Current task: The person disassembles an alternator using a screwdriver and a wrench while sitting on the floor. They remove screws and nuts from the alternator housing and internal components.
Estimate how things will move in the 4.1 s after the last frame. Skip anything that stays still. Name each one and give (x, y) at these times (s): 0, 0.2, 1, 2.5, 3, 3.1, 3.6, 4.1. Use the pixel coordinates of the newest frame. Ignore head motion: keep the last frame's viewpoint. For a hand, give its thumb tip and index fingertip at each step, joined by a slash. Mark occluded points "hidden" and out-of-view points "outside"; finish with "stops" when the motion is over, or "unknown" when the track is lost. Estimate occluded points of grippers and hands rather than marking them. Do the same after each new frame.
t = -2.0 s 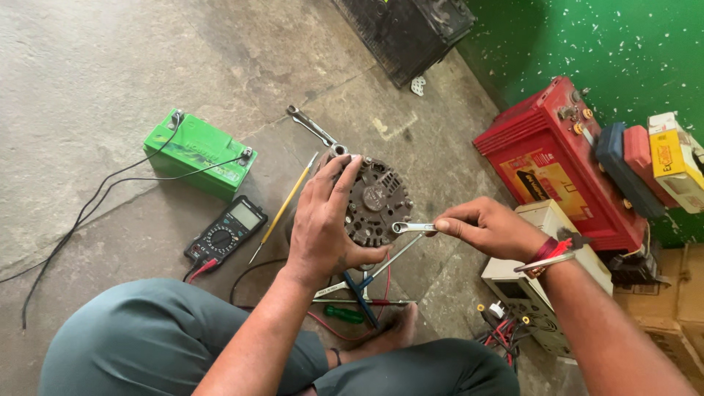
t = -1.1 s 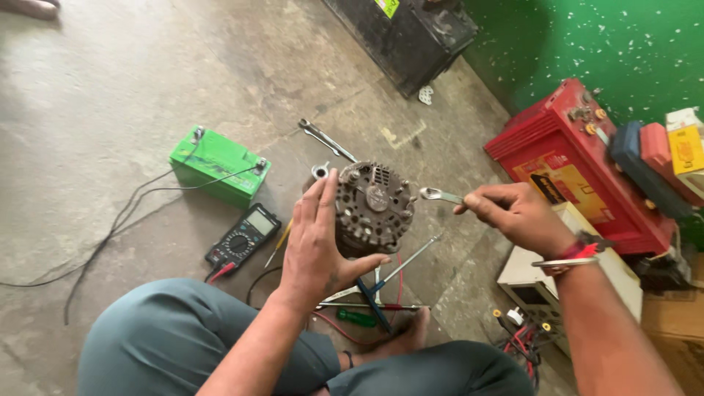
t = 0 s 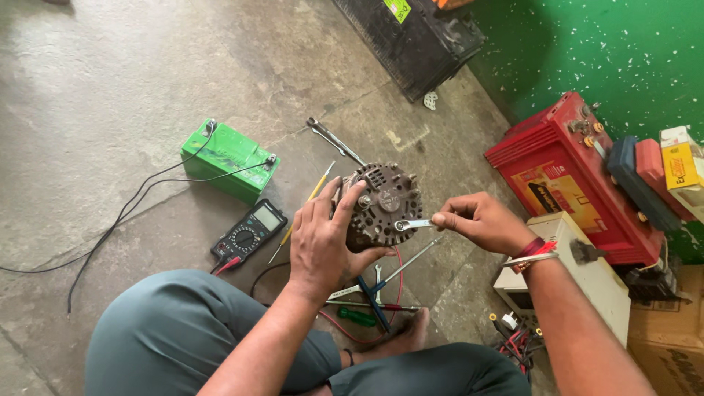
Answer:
long ring spanner: (433, 222) (437, 224) (486, 226) (470, 204) (492, 212) (500, 199) (420, 305) hidden
left hand: (392, 255)/(359, 180) (393, 252)/(358, 181) (383, 252)/(362, 206) (397, 246)/(352, 180) (401, 244)/(351, 181) (400, 243)/(353, 180) (384, 225)/(353, 184) (379, 220)/(346, 172)
right hand: (438, 221)/(443, 230) (439, 222)/(445, 235) (469, 215)/(465, 231) (405, 217)/(437, 212) (426, 201)/(448, 210) (449, 198)/(456, 210) (395, 284)/(392, 282) (394, 276)/(389, 273)

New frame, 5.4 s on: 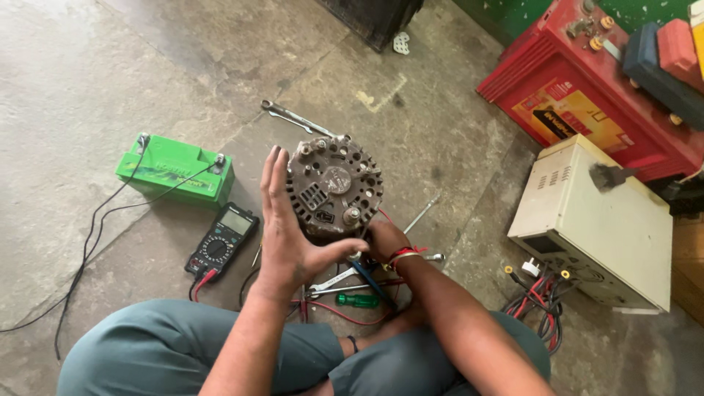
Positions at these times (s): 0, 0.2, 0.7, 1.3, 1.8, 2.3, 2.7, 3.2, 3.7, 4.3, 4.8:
alternator: (333, 189) (335, 191) (326, 193) (328, 187) (332, 187) (333, 188) (331, 188) (327, 191) (328, 192) (326, 198) (319, 198)
small spanner: hidden hidden (404, 187) (407, 165) (404, 162) (390, 165) (385, 165) (376, 165) (376, 163) (409, 184) hidden
left hand: (367, 245)/(276, 153) (378, 237)/(273, 161) (321, 245)/(258, 132) (334, 205)/(257, 132) (357, 229)/(289, 138) (357, 242)/(285, 142) (360, 242)/(286, 139) (359, 232)/(282, 143) (366, 231)/(279, 153) (320, 200)/(282, 179) (319, 240)/(309, 206)
right hand: (361, 246)/(363, 236) (360, 245)/(356, 234) (402, 164)/(398, 160) (410, 155)/(399, 142) (400, 168)/(390, 153) (386, 174)/(381, 160) (380, 176)/(376, 160) (374, 174)/(371, 162) (376, 172)/(371, 156) (403, 192)/(400, 185) (339, 274)/(340, 271)

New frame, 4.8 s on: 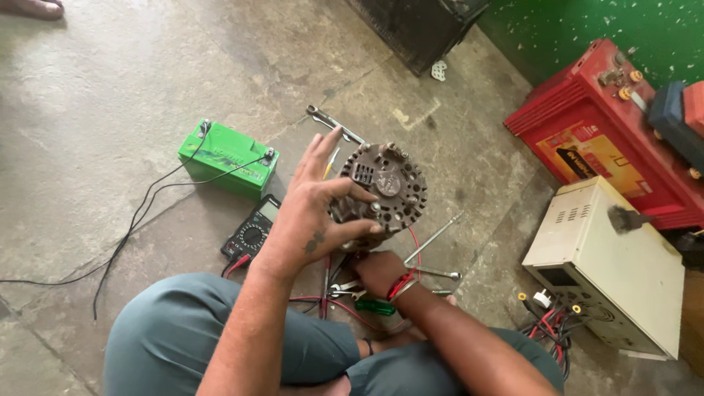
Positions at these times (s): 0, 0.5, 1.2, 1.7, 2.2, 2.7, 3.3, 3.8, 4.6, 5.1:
open-end wrench: (347, 286) (343, 279) (419, 246) (421, 234) (418, 228) (409, 235) (431, 222) (430, 219) (422, 215) (428, 236)
left hand: (375, 230)/(371, 198) (379, 239)/(383, 168) (383, 236)/(353, 134) (390, 235)/(356, 152) (404, 226)/(358, 155) (396, 230)/(363, 153) (394, 234)/(364, 149) (392, 233)/(367, 157) (398, 225)/(368, 164) (397, 229)/(369, 155)
right hand: (361, 276)/(361, 273) (360, 282)/(347, 272) (426, 252)/(414, 245) (426, 229)/(410, 228) (427, 220)/(412, 230) (420, 231)/(397, 237) (434, 220)/(419, 225) (432, 211)/(421, 228) (428, 207)/(422, 204) (438, 224)/(423, 217)

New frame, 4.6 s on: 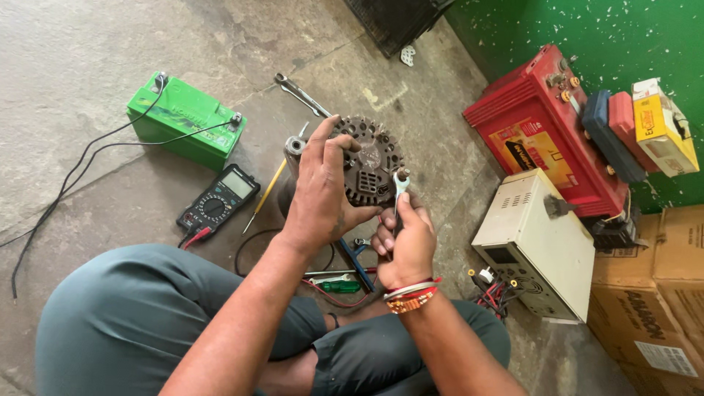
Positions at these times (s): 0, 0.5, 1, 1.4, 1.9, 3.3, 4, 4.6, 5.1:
open-end wrench: (399, 202) (403, 223) (409, 209) (416, 201) (416, 194) (444, 224) (423, 195) (408, 196) (407, 197)
left hand: (377, 211)/(353, 145) (377, 215)/(356, 135) (373, 221)/(356, 120) (368, 221)/(358, 133) (374, 214)/(355, 143) (365, 219)/(369, 124) (393, 207)/(394, 167) (385, 186)/(391, 168) (377, 178)/(382, 168)
right hand: (406, 195)/(399, 192) (414, 213)/(399, 205) (414, 210)/(407, 203) (415, 197)/(409, 194) (419, 188)/(412, 179) (438, 225)/(434, 210) (423, 196)/(412, 182) (398, 201)/(397, 183) (400, 197)/(398, 176)

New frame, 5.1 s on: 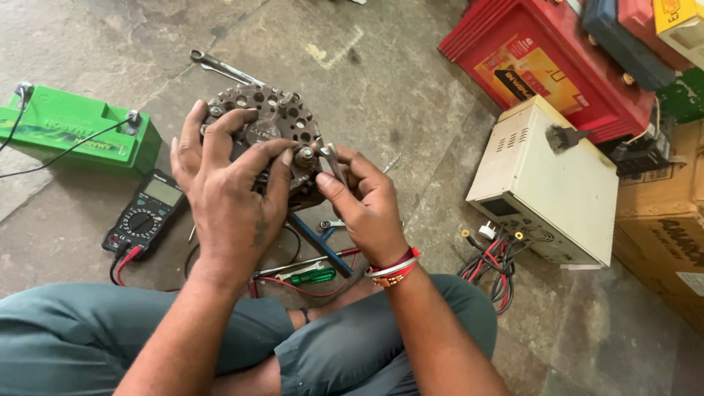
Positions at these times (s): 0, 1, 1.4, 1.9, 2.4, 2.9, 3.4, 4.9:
alternator: (267, 141) (267, 147) (266, 152) (272, 156) (274, 155) (270, 154) (273, 151) (277, 169)
open-end wrench: (336, 174) (338, 164) (328, 170) (360, 184) (350, 165) (335, 193) (329, 195) (304, 275)
left hand: (283, 161)/(286, 148) (311, 205)/(293, 159) (316, 198)/(298, 156) (323, 195)/(304, 156) (300, 216)/(300, 166) (311, 199)/(297, 161) (316, 193)/(302, 161) (199, 143)/(180, 108)
right hand: (324, 177)/(321, 151) (341, 171)/(332, 151) (332, 171)/(323, 147) (370, 189)/(361, 166) (361, 168)/(354, 162) (352, 198)/(347, 173) (343, 196)/(343, 158) (321, 247)/(320, 232)

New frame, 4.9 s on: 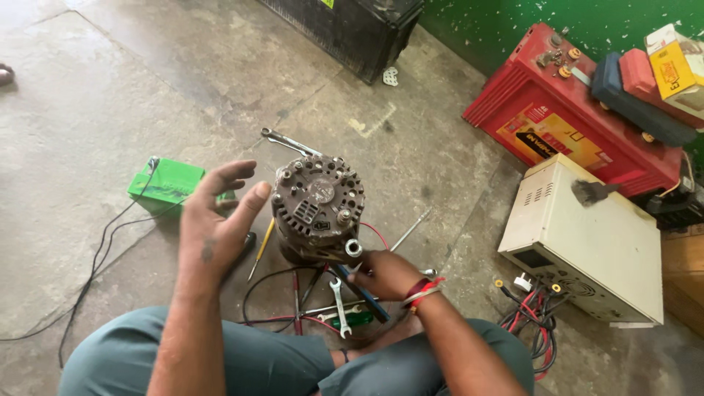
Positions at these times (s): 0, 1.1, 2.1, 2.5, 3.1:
left hand: (265, 187)/(253, 164) (309, 204)/(278, 171) (255, 175)/(253, 169) (301, 195)/(280, 165) (295, 191)/(285, 175)
right hand: (354, 278)/(354, 266) (372, 240)/(369, 205) (377, 231)/(377, 207) (352, 245)/(367, 207) (352, 248)/(364, 213)

